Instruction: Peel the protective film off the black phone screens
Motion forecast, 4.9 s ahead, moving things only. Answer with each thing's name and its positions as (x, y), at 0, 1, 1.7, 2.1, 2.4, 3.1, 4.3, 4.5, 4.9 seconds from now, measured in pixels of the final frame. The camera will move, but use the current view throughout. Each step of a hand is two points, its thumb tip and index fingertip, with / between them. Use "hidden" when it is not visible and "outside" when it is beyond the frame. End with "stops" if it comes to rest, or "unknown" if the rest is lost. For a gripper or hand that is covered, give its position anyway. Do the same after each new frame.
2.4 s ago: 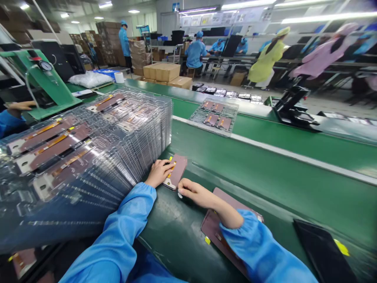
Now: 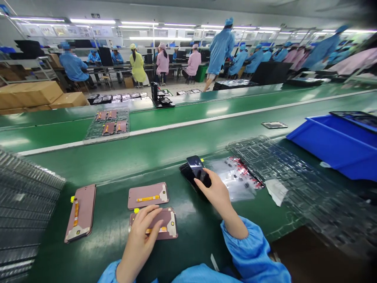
black phone screen with pink back: (199, 171) (174, 193) (170, 198) (160, 191) (159, 192) (162, 198) (163, 197) (160, 196) (155, 194)
clear protective film with yellow tab: (199, 171) hidden (170, 198) (144, 239) (163, 255) (190, 240) (187, 242) (171, 251) (132, 258)
left hand: (159, 221)/(163, 211) (177, 238)/(165, 207) (164, 223)/(168, 211) (159, 217)/(161, 211) (154, 219)/(158, 206) (154, 230)/(157, 212) (154, 232)/(156, 211) (154, 228)/(156, 212) (155, 224)/(154, 215)
right hand: (197, 179)/(201, 169) (173, 204)/(171, 182) (183, 182)/(182, 182) (154, 263)/(155, 266) outside (208, 225)/(206, 230) (201, 219)/(198, 225) (186, 232)/(182, 235) (151, 278)/(150, 273)

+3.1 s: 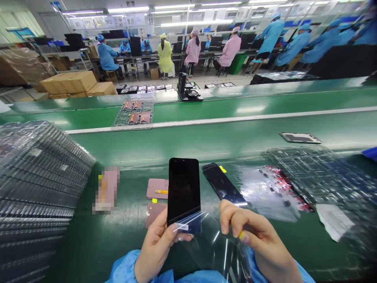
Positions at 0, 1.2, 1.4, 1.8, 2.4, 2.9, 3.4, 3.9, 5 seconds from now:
black phone screen with pink back: (184, 193) (185, 193) (182, 190) (177, 187) (175, 186) (175, 187) (173, 185) (171, 184) (182, 192)
clear protective film with yellow tab: (215, 245) (212, 246) (194, 250) (154, 243) (141, 253) (133, 260) (146, 259) (173, 246) (176, 252)
left hand: (175, 224)/(179, 206) (175, 226)/(178, 205) (175, 221)/(178, 206) (176, 217)/(174, 208) (174, 215)/(163, 197) (175, 216)/(162, 198) (174, 217)/(168, 197) (170, 216)/(170, 202) (175, 221)/(177, 205)
right hand: (243, 237)/(237, 241) (234, 228)/(228, 234) (214, 237)/(209, 239) (173, 271)/(172, 266) (163, 272)/outside (145, 249)/(123, 243) outside (215, 230)/(209, 224) (193, 200)/(197, 206)

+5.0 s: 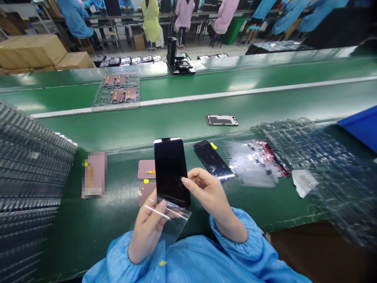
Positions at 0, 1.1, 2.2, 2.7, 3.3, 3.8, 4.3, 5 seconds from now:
black phone screen with pink back: (171, 172) (177, 173) (176, 174) (175, 173) (173, 171) (178, 177) (146, 191) (85, 174)
clear protective film with yellow tab: (166, 228) (169, 227) (168, 228) (168, 227) (170, 223) (177, 176) (159, 183) hidden
left hand: (164, 200)/(166, 185) (166, 202)/(169, 186) (166, 202)/(170, 186) (165, 202)/(167, 185) (167, 198)/(169, 184) (171, 200)/(174, 184) (150, 196)/(151, 179) (99, 187)/(99, 175)
right hand: (183, 178)/(186, 184) (188, 178)/(192, 186) (188, 179)/(193, 189) (188, 183)/(192, 188) (182, 211)/(175, 201) (193, 174)/(206, 157) (182, 185)/(182, 190) (213, 167)/(215, 163)

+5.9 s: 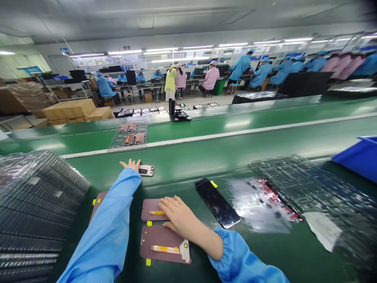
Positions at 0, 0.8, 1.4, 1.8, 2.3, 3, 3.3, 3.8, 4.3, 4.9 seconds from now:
black phone screen with pink back: (158, 209) (202, 188) (177, 213) (179, 232) (170, 238) (170, 241) (170, 241) (172, 243) (171, 245) (162, 233)
phone housing frame: (143, 170) (146, 187) (155, 231) (154, 241) (152, 245) (152, 248) (152, 248) (158, 244) (161, 241) (157, 231)
right hand: (163, 223)/(159, 205) (206, 192)/(197, 184) (189, 239)/(179, 210) (181, 253)/(172, 223) (176, 269)/(168, 233) (178, 273)/(168, 234) (177, 274)/(168, 235) (179, 275)/(169, 238) outside/(169, 241) (184, 239)/(175, 250)

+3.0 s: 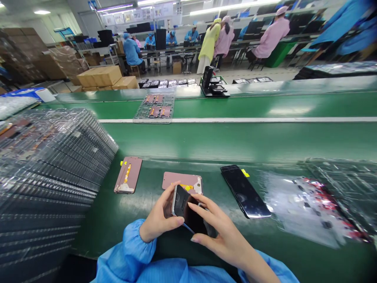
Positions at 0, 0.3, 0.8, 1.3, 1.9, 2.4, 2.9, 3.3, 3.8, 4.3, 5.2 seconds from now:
black phone screen with pink back: (128, 175) (128, 175) (128, 175) (128, 175) (128, 175) (128, 175) (128, 175) (128, 175) (128, 175) (133, 173) (142, 171)
black phone screen with pink back: (191, 210) (191, 210) (195, 212) (199, 213) (187, 200) (200, 181) (203, 179) (188, 189) (171, 155) (157, 143) (145, 139)
phone housing frame: (184, 215) (185, 215) (190, 215) (197, 214) (187, 201) (200, 182) (202, 180) (189, 190) (171, 156) (157, 144) (145, 139)
left hand: (184, 221)/(183, 183) (184, 221)/(183, 182) (186, 230)/(184, 185) (182, 235)/(182, 186) (162, 179)/(171, 178) (195, 217)/(195, 219) (192, 208)/(184, 223) (189, 203)/(194, 194) (172, 148)/(173, 148) (156, 143)/(154, 140) (143, 183)/(134, 168)
right hand: (193, 236)/(189, 204) (193, 237)/(189, 205) (196, 238)/(190, 207) (195, 249)/(190, 210) (205, 212)/(193, 218) (216, 201)/(204, 200) (214, 205)/(200, 196) (208, 213)/(197, 206) (209, 201)/(203, 197) (207, 201)/(201, 199) (200, 207)/(196, 204)

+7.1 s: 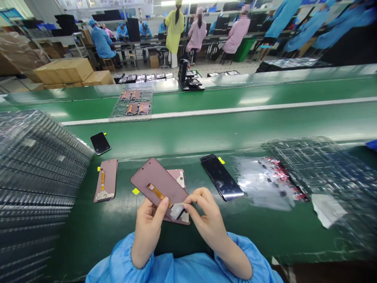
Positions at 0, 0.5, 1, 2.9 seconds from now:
black phone screen with pink back: (160, 187) (154, 184) (156, 188) (110, 171)
small white adhesive liner: (177, 210) (179, 232) (198, 209) hidden
left hand: (166, 200)/(167, 196) (160, 190)/(159, 189) (155, 189)/(157, 182) (118, 177)/(101, 167)
right hand: (187, 201)/(185, 206) (186, 228)/(188, 237) (209, 204)/(210, 200) (266, 179)/(269, 174)

